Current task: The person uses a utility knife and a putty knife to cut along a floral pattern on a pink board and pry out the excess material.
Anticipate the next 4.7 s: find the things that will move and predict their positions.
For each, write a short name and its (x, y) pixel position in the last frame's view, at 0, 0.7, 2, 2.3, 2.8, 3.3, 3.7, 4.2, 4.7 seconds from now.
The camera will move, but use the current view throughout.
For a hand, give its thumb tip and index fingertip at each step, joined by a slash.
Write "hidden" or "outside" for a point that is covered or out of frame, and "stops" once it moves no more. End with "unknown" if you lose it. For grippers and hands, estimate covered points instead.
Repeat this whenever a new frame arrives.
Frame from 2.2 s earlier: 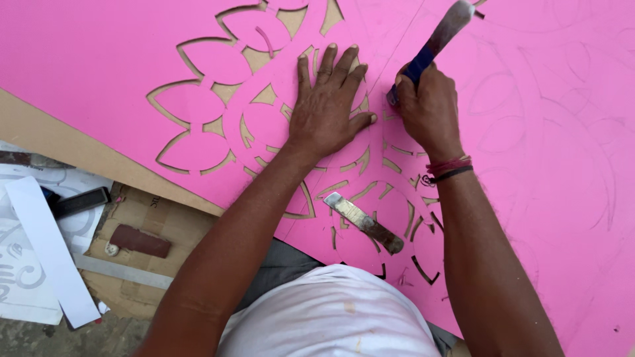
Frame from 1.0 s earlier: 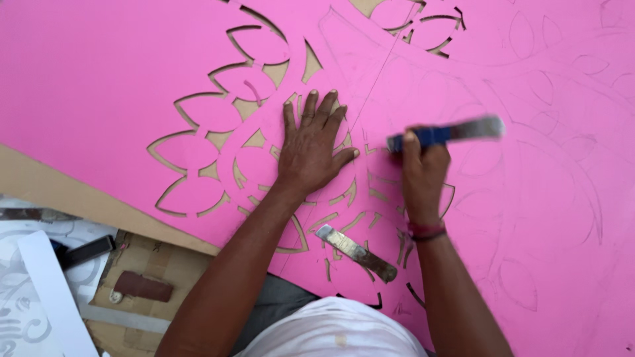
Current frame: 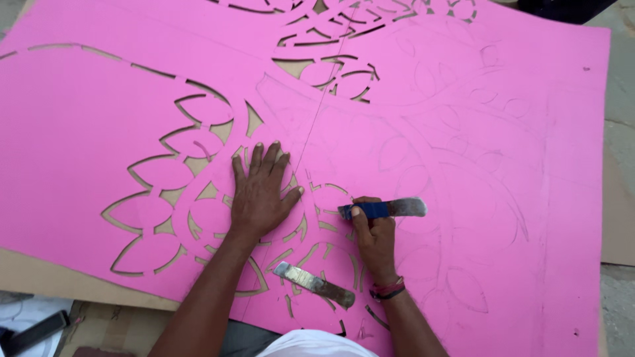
blade knife with blue taped grip: (383, 209) (397, 204) (372, 194) (372, 194) (374, 194) (375, 191) (402, 194) (396, 206) (399, 192)
left hand: (300, 190)/(283, 154) (435, 166)/(421, 110) (310, 248)/(312, 216) (312, 252)/(315, 221) (314, 258)/(317, 223) (314, 257)/(317, 224) (328, 256)/(333, 223) (318, 188)/(309, 163) (331, 199)/(302, 156)
right hand: (355, 207)/(354, 204) (355, 202)/(351, 203) (350, 193)/(349, 191) (350, 192)/(348, 190) (353, 193)/(352, 189) (354, 190)/(353, 187) (375, 193)/(375, 188) (368, 204)/(368, 201) (371, 188)/(370, 182)

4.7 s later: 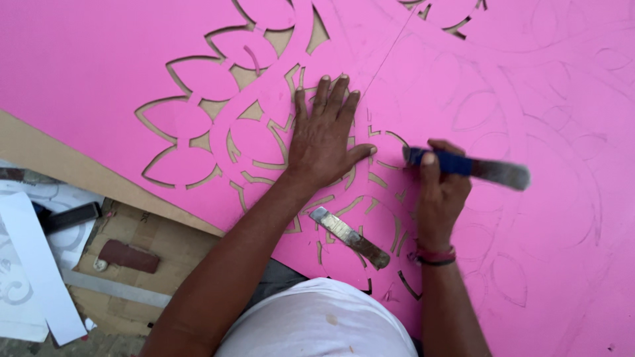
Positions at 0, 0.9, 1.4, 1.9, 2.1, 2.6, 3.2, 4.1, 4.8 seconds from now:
blade knife with blue taped grip: (464, 166) (429, 96) (418, 85) (413, 87) (413, 90) (441, 93) (410, 92) (390, 79) (402, 74)
right hand: (430, 153)/(430, 144) (392, 101)/(393, 103) (388, 100)/(388, 97) (384, 102)/(384, 105) (385, 105)/(384, 107) (399, 99)/(395, 100) (381, 108)/(379, 101) (384, 106)/(385, 106) (377, 97)/(375, 91)

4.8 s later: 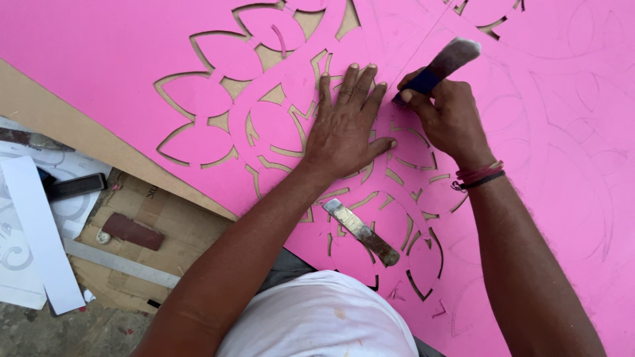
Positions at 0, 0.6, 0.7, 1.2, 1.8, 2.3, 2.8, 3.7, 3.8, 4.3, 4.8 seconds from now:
blade knife with blue taped grip: (436, 71) (413, 59) (414, 63) (420, 70) (428, 76) (428, 69) (403, 58) (431, 72) (449, 72) (433, 75) (412, 73)
right hand: (405, 93)/(404, 87) (399, 89)/(398, 87) (401, 90)/(397, 87) (412, 99)/(418, 105) (410, 100)/(407, 93) (403, 93)/(404, 89) (401, 90)/(401, 85) (412, 96)/(409, 92) (414, 91)/(410, 87) (405, 98)/(403, 92) (404, 100)/(410, 103)

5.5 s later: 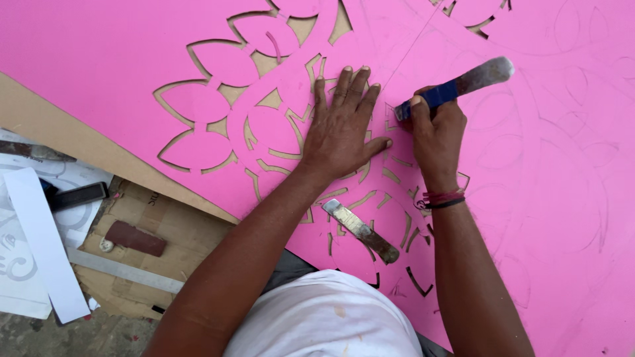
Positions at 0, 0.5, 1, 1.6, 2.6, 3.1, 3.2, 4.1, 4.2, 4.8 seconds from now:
blade knife with blue taped grip: (452, 89) (450, 84) (444, 77) (452, 89) (454, 83) (460, 91) (461, 92) (463, 114) (479, 126) (480, 130)
left hand: (391, 146)/(372, 85) (390, 145)/(372, 84) (390, 142)/(372, 82) (391, 144)/(373, 82) (392, 143)/(375, 81) (391, 143)/(375, 82) (391, 143)/(375, 82) (386, 130)/(379, 86) (378, 117)/(384, 85) (396, 94)/(401, 98)
right hand: (419, 97)/(415, 101) (417, 94)/(419, 92) (413, 93)/(410, 94) (417, 96)/(415, 98) (419, 91)/(418, 95) (426, 93)/(421, 94) (425, 94)/(421, 96) (429, 108)/(424, 103) (444, 114)/(440, 108) (445, 118)/(441, 113)

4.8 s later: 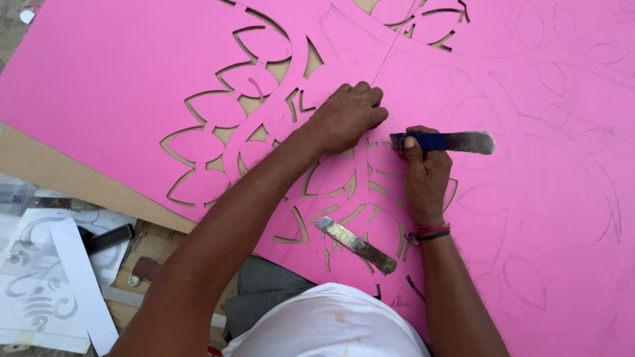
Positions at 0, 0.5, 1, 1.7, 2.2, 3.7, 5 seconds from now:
blade knife with blue taped grip: (443, 142) (440, 145) (436, 146) (424, 133) (413, 121) (372, 126) (392, 98)
left hand: (366, 121)/(370, 124) (360, 123)/(365, 124) (358, 126)/(361, 121) (362, 164)/(355, 129) (363, 165)/(353, 127) (361, 162)/(352, 120) (363, 166)/(353, 126)
right hand: (408, 137)/(407, 132) (406, 139)/(405, 136) (403, 140)/(403, 137) (392, 133)/(394, 132) (384, 127)/(383, 124) (373, 134)/(362, 132) (375, 117)/(380, 117)

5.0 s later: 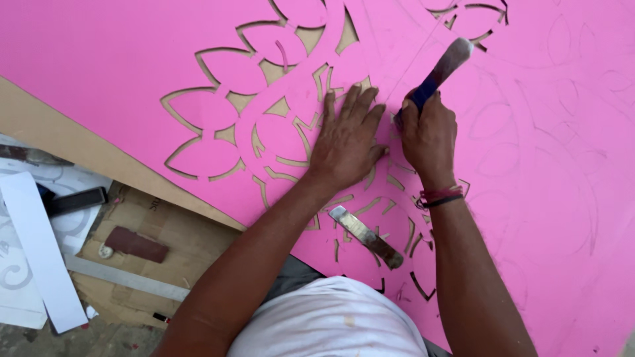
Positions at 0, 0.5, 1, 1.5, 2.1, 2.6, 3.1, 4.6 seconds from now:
blade knife with blue taped grip: (432, 82) (447, 93) (457, 105) (468, 131) (472, 138) (457, 115) (437, 97) (402, 85)
left hand: (384, 153)/(380, 107) (386, 154)/(381, 107) (386, 153)/(380, 107) (390, 123)/(394, 113) (391, 100)/(399, 98) (375, 100)/(374, 61) (389, 129)/(380, 70) (388, 127)/(383, 68)
right hand: (408, 102)/(412, 102) (415, 104)/(416, 109) (425, 105)/(420, 108) (435, 128)/(431, 126) (440, 132)/(435, 129) (424, 115)/(421, 108) (411, 107)/(404, 99) (397, 105)/(402, 107)

